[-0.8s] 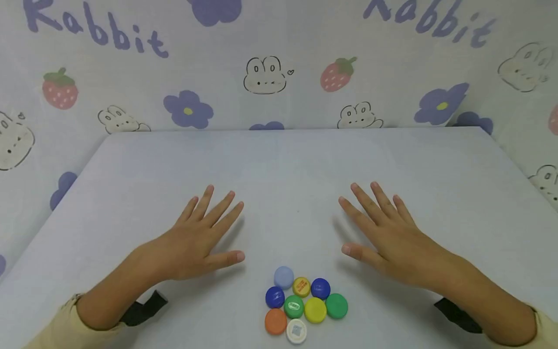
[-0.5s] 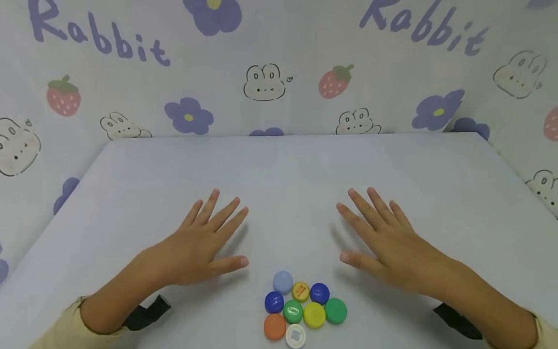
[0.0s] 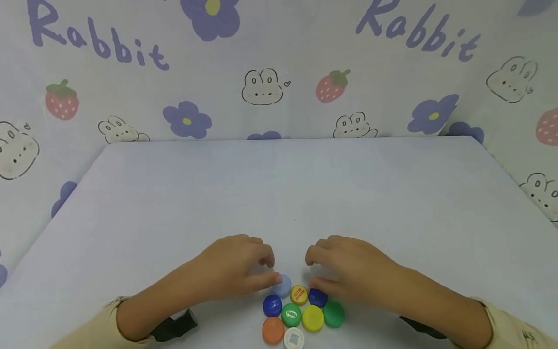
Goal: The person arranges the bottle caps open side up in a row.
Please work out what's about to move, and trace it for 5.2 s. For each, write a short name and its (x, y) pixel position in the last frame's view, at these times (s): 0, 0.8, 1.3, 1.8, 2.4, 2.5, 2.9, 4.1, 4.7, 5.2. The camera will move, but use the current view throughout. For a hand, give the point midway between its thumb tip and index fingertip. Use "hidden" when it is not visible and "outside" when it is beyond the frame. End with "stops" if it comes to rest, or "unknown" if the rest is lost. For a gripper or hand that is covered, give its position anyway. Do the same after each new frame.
light blue bottle cap: (282, 285) (278, 285) (280, 283) (280, 273) (279, 258) (280, 255) (278, 246) (274, 230) stops
left hand: (280, 266) (273, 273) (277, 275) (280, 268) (283, 254) (283, 251) (280, 240) (277, 226) (276, 224) (288, 255)
right hand: (311, 268) (287, 279) (285, 275) (284, 267) (287, 252) (288, 247) (287, 242) (282, 226) (288, 226) (305, 257)

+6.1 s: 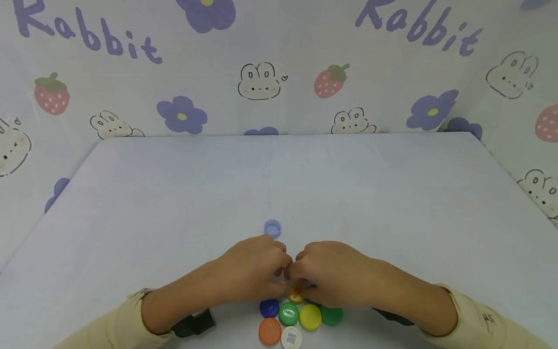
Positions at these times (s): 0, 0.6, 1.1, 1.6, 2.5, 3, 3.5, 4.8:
small golden yellow bottle cap with red print: (296, 295) (296, 294) (296, 293) (296, 291) (292, 286) (291, 274) (281, 266) (294, 219)
left hand: (289, 275) (290, 278) (290, 279) (292, 280) (290, 277) (287, 268) (287, 250) (294, 218)
right hand: (304, 282) (303, 285) (303, 286) (302, 286) (297, 282) (295, 269) (290, 257) (298, 219)

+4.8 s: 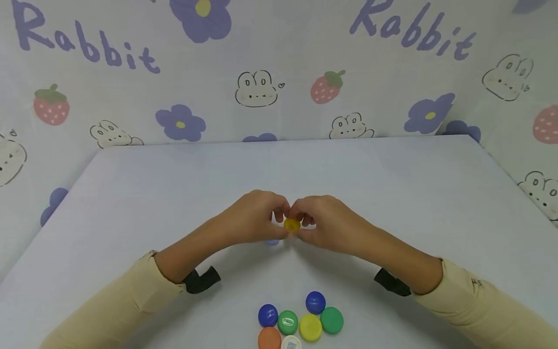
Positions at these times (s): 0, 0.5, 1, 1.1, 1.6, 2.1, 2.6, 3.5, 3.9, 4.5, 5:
dark blue bottle cap: (316, 302) (316, 302) (316, 302) (316, 302) (316, 302) (312, 300) (312, 300) (315, 295) (312, 281) (311, 276) (311, 276)
left hand: (293, 224) (291, 230) (289, 232) (289, 232) (299, 249) (310, 290) (311, 290) (309, 285) (309, 274) (307, 267) (310, 263)
right hand: (297, 225) (295, 230) (293, 231) (294, 232) (316, 267) (318, 295) (316, 296) (314, 292) (314, 275) (315, 271) (316, 266)

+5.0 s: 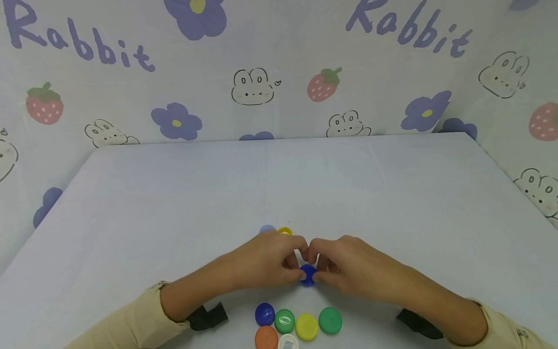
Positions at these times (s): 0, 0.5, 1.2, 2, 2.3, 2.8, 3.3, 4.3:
dark blue bottle cap: (308, 274) (309, 275) (307, 254) (300, 232) stops
plain green bottle cap: (330, 320) (330, 320) (330, 320) (330, 320) (330, 320) (330, 320) (330, 320) (323, 302)
left hand: (307, 261) (306, 267) (305, 249) (300, 229) (300, 230) (300, 229) (317, 290) (321, 298)
right hand: (313, 265) (318, 270) (314, 252) (308, 232) (308, 233) (317, 238) (333, 299) (329, 301)

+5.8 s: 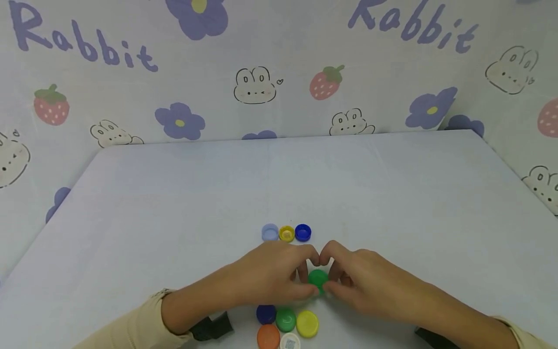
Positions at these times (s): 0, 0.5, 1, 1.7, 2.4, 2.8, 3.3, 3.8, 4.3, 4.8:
plain green bottle cap: (318, 279) (317, 288) (317, 286) (322, 281) (322, 232) stops
left hand: (318, 271) (315, 272) (312, 277) (317, 271) (318, 228) (317, 226) (311, 230) (305, 293) (306, 308) (307, 308)
right hand: (323, 269) (323, 275) (324, 278) (327, 277) (327, 231) (327, 230) (335, 239) (333, 298) (322, 311) (314, 311)

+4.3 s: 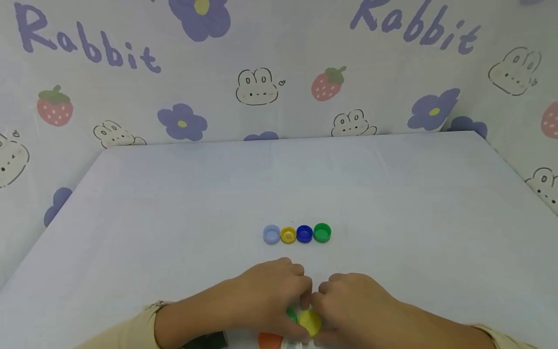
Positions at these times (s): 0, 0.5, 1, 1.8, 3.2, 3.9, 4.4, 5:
plain bright yellow bottle cap: (310, 323) (311, 320) (314, 301) (311, 294) (313, 292) (335, 245) (340, 230) (340, 231)
left hand: (307, 309) (309, 309) (314, 294) (309, 289) (311, 283) (330, 238) (336, 224) (336, 227)
right hand: (323, 313) (315, 312) (322, 299) (317, 290) (318, 287) (337, 245) (344, 230) (344, 229)

